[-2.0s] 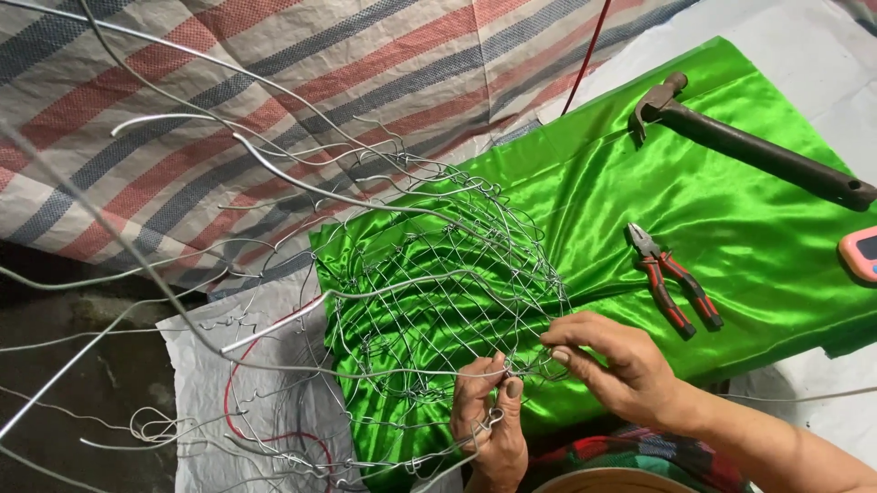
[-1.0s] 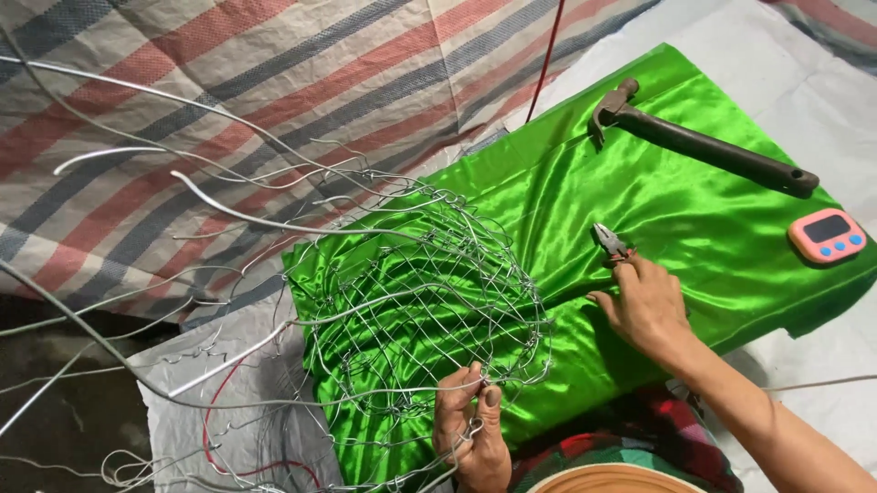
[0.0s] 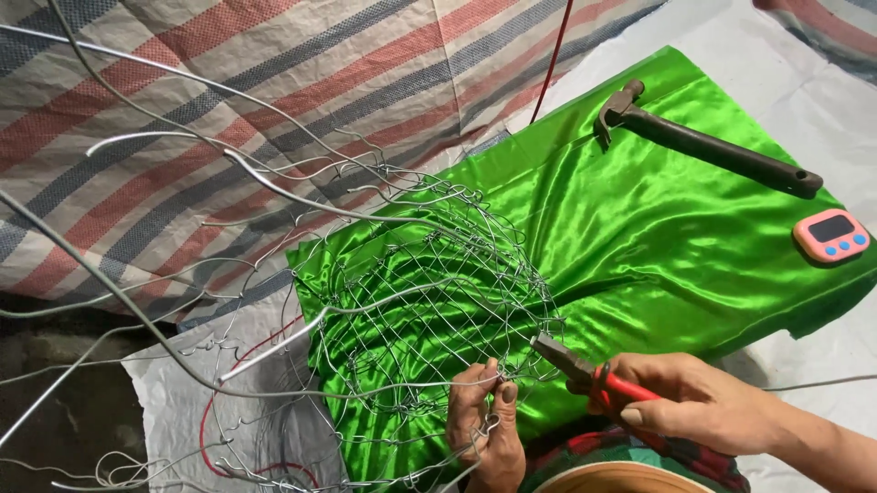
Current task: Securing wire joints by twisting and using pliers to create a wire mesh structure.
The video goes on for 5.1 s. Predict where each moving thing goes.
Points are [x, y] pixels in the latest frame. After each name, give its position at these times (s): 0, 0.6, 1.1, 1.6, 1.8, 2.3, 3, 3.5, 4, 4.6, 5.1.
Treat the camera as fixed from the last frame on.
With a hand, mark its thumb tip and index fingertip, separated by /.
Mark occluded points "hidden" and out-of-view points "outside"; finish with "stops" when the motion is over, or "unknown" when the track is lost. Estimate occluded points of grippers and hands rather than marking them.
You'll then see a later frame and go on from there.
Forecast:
red and black pliers: [603, 383] [584, 396] [580, 395] [582, 397] [583, 391] [577, 387] [562, 386] [556, 380] [558, 379] [572, 385] [572, 386]
right hand: [631, 416]/[611, 414] [611, 430]/[603, 423] [606, 429]/[604, 423] [614, 428]/[608, 425] [620, 425]/[613, 426] [619, 423]/[623, 428] [598, 419]/[610, 432] [589, 421]/[609, 422] [599, 420]/[603, 417] [611, 423]/[618, 419] [611, 427]/[610, 423]

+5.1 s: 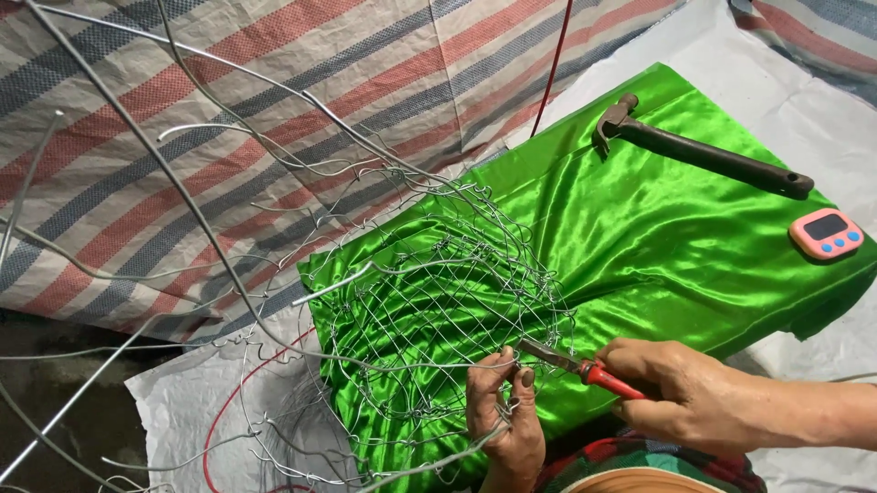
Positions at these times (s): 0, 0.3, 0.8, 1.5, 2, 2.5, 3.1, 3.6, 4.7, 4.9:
wire mesh basket: [421, 320] [420, 321] [423, 319] [423, 322] [423, 325] [423, 331] [429, 326] [438, 322] stops
red and black pliers: [591, 371] [590, 370] [589, 363] [592, 365] [580, 366] [613, 366] [614, 373] [629, 396] [618, 401] [619, 391]
left hand: [530, 373]/[515, 357] [528, 370]/[514, 356] [529, 374]/[509, 353] [529, 376]/[515, 370] [535, 383]/[515, 375] [515, 386]/[519, 372] [549, 390]/[529, 374] [548, 387]/[528, 365] stops
right hand: [628, 413]/[626, 408] [624, 414]/[609, 400] [624, 402]/[599, 369] [633, 394]/[621, 393] [628, 401]/[612, 364] [632, 391]/[585, 346] [669, 428]/[646, 415] [661, 437]/[627, 430] [654, 443]/[629, 439] [642, 446]/[621, 433]

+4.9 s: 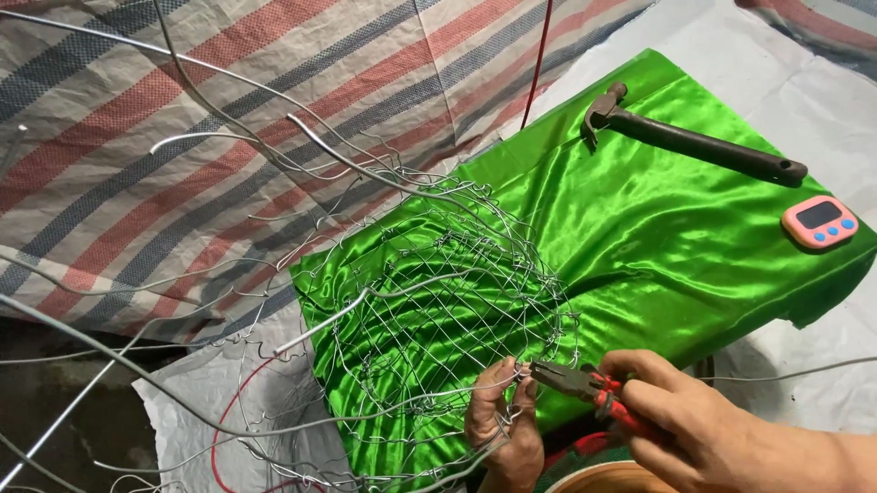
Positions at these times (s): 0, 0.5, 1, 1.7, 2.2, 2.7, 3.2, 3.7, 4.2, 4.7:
red and black pliers: [603, 393] [597, 384] [590, 378] [604, 398] [587, 373] [593, 377] [588, 368] [583, 371] [583, 361] [598, 346]
right hand: [626, 449]/[605, 435] [614, 420]/[603, 399] [614, 410]/[607, 395] [631, 427]/[635, 443] [606, 404]/[613, 396] [606, 412]/[620, 405] [608, 397]/[613, 389] [604, 400]/[613, 394] [620, 386]/[617, 357] [628, 371]/[606, 341]

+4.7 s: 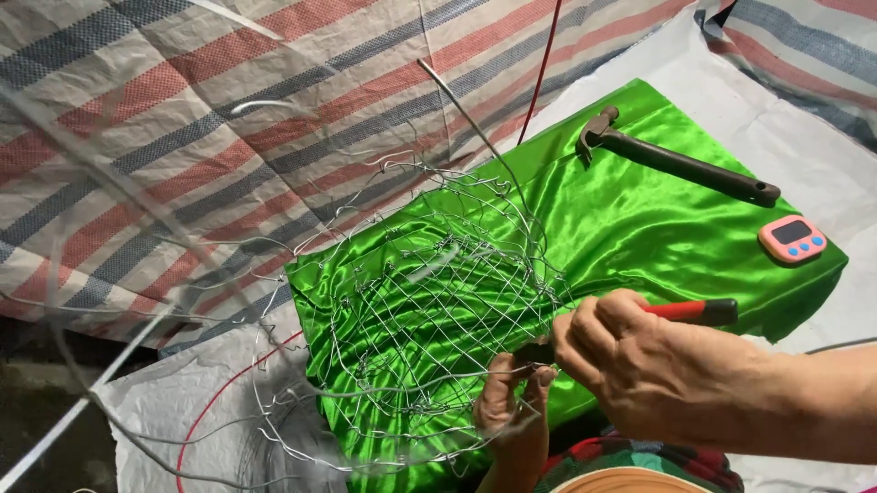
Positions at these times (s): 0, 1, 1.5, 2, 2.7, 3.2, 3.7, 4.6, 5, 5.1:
wire mesh basket: [422, 315] [439, 317] [460, 313] [440, 322] [431, 321] [431, 326] [425, 319] [444, 303] [440, 301] [432, 299]
red and black pliers: [610, 336] [621, 234] [637, 249] stops
right hand: [634, 362]/[613, 333] [609, 243]/[628, 235] [488, 381]/[480, 356] [471, 354]/[472, 342] [486, 307]/[482, 298] [502, 315]/[485, 282] [469, 275]/[464, 229] [477, 195]/[470, 147] [478, 230]/[469, 186] [491, 249]/[482, 200]

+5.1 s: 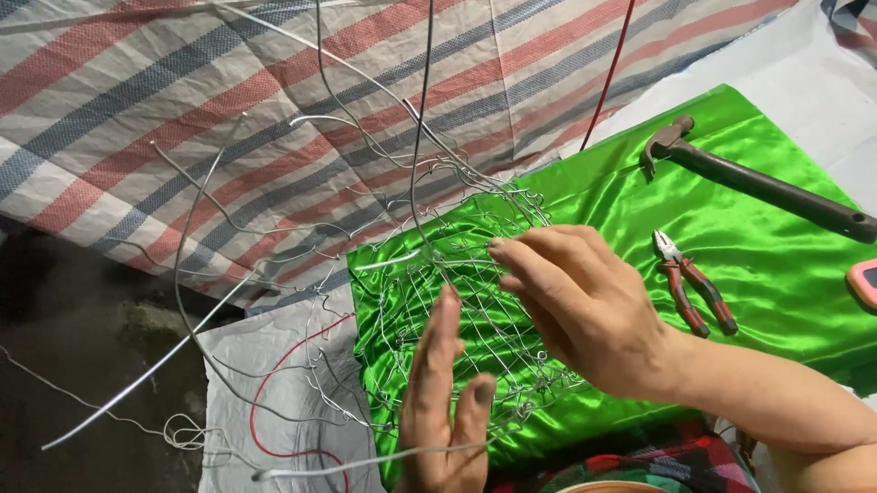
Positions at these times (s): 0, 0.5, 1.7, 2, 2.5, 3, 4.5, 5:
wire mesh basket: [449, 329] [436, 312] [449, 320] [457, 314] [465, 309] [456, 315] [473, 314] [491, 331]
left hand: [480, 389]/[454, 314] [381, 434]/[386, 391] [332, 373]/[309, 304] [359, 381]/[336, 315] [386, 395]/[369, 327] [299, 445]/[300, 329] [386, 374]/[385, 353] [345, 268]/[370, 263]
right hand: [509, 289]/[501, 249] [490, 424]/[468, 388] [546, 256]/[544, 199] [538, 229]/[539, 191] [560, 217]/[549, 186] [564, 275]/[577, 191] [569, 253]/[561, 239] [514, 199]/[501, 187]

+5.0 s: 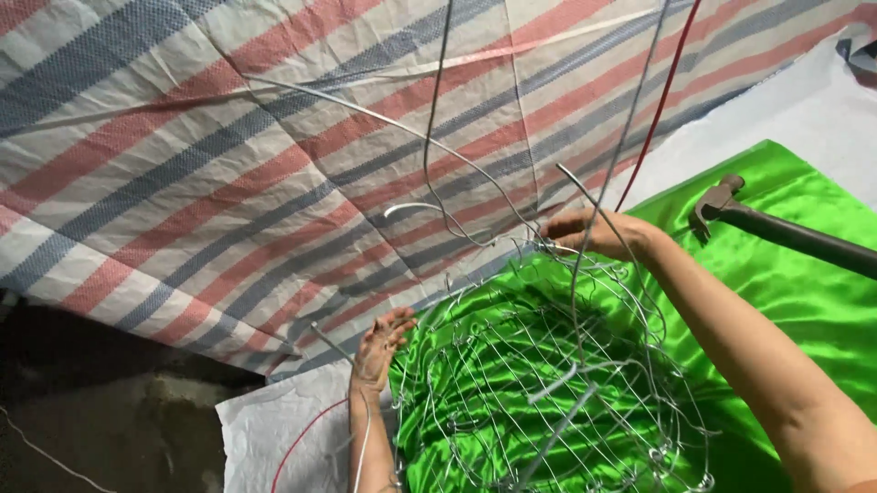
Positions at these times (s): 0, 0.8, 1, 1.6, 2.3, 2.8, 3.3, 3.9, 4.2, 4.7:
wire mesh basket: [534, 383] [544, 382] [547, 383] [552, 379] [554, 377] [549, 371] [548, 376] [547, 374] [550, 370] [549, 366]
left hand: [379, 319]/[402, 309] [442, 298]/[487, 295] [459, 327]/[488, 296] [463, 308]/[482, 302] [472, 321]/[486, 293] [440, 310]/[479, 285] [469, 324]/[473, 303] [468, 322]/[474, 313] [468, 318]/[477, 302] [474, 315]/[485, 295]
right hand: [553, 249]/[537, 235] [520, 313]/[503, 305] [515, 310]/[514, 311] [512, 308]/[506, 306] [547, 272]/[512, 266] [502, 291]/[478, 292] [501, 302]/[473, 297] [498, 297]/[477, 292] [469, 245]/[455, 250] [462, 290]/[441, 299]

